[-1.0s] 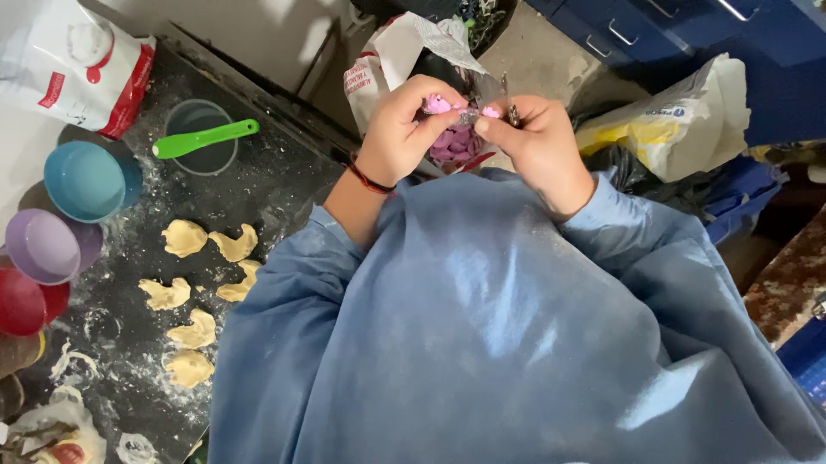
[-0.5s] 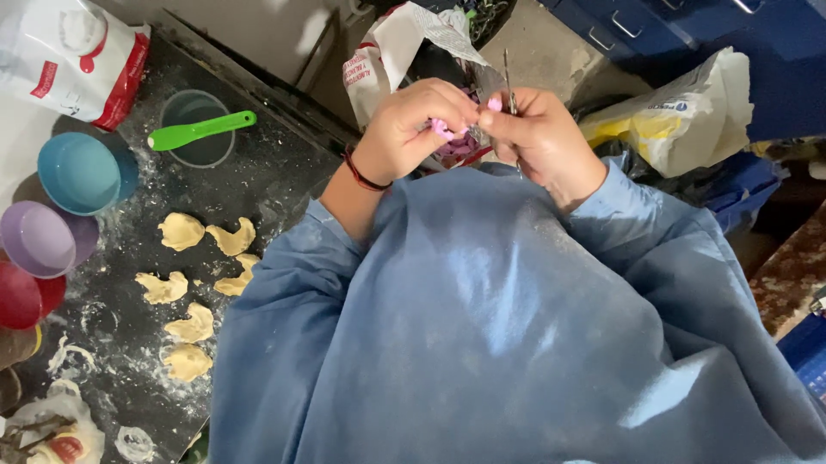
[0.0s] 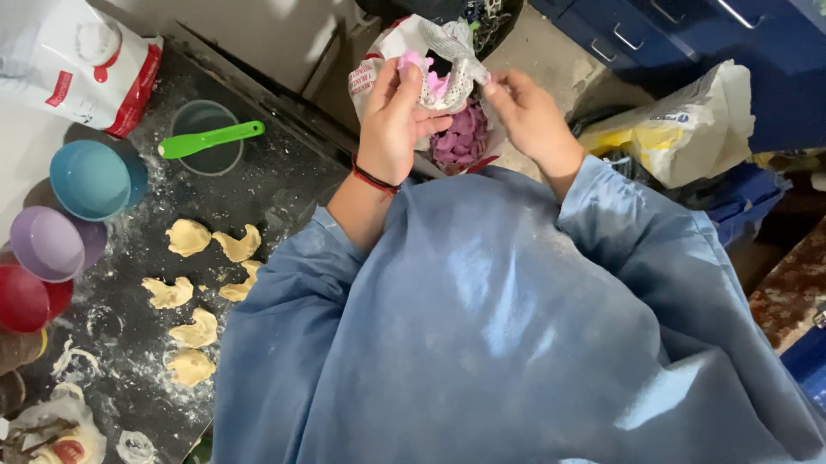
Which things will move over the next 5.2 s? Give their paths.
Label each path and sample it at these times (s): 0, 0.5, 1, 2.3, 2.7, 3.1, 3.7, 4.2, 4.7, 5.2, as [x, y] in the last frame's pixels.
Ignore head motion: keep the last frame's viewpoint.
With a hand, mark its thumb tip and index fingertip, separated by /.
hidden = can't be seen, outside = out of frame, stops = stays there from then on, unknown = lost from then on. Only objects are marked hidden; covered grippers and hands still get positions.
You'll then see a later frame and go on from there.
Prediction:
perforated metal dental impression tray: [452, 85] [470, 92] [467, 108] [425, 87] [448, 88] [451, 87] [447, 93] [466, 86] [488, 75] [611, 34]
thin metal scraping tool: [516, 95] [515, 79] [510, 76] [474, 98] [489, 116] [503, 116] [500, 81] [512, 86] [529, 89] [661, 71]
pink impression material piece: [423, 72] [444, 94] [453, 121] [417, 123] [466, 108] hidden hidden hidden hidden hidden
left hand: [415, 73]/[407, 60] [453, 108]/[439, 92] [459, 101]/[484, 72] [393, 75]/[425, 52] [444, 72]/[440, 58] [457, 75]/[447, 69] [445, 78]/[446, 58] [469, 96]/[471, 62] [462, 101]/[456, 47] [460, 104]/[464, 94]
right hand: [484, 91]/[485, 88] [483, 90]/[494, 86] [486, 84]/[500, 45] [475, 110]/[495, 137] [453, 127]/[456, 85] [479, 108]/[482, 94] [491, 97]/[495, 81] [494, 78]/[504, 87] [508, 97]/[498, 72] [633, 50]/[624, 63]

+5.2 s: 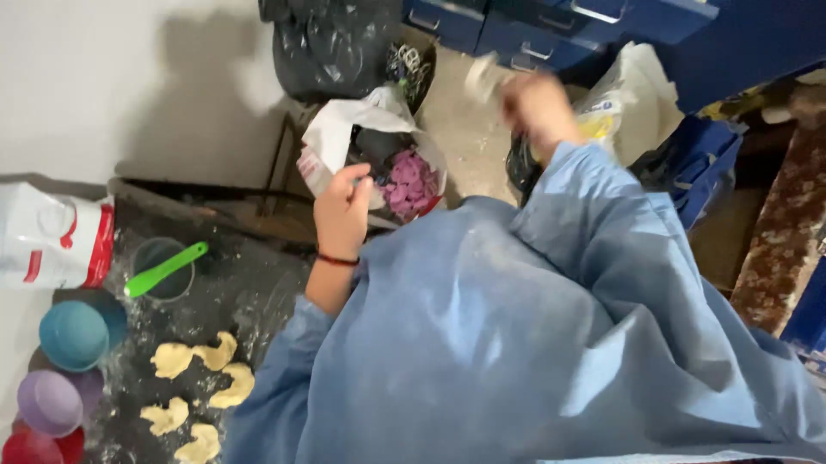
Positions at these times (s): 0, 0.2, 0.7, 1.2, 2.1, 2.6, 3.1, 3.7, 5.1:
perforated metal dental impression tray: [484, 77] outside hidden hidden hidden [469, 94] hidden hidden hidden
thin metal scraping tool: [528, 99] [565, 81] hidden hidden hidden hidden outside outside [401, 130]
blue drawer with metal handle: [599, 13] [599, 13] hidden hidden hidden hidden [608, 1] outside hidden
left hand: [367, 180]/[369, 169] [389, 184]/[387, 169] [417, 180]/[426, 194] [437, 196]/[438, 185] [415, 222]/[406, 225] unknown
right hand: [507, 84]/[505, 95] [550, 12]/[549, 6] [554, 66]/[555, 82] [561, 134]/[571, 143] [485, 144]/[487, 148] [484, 103]/[474, 100] [612, 16]/[601, 4] outside [429, 124]/[404, 128]

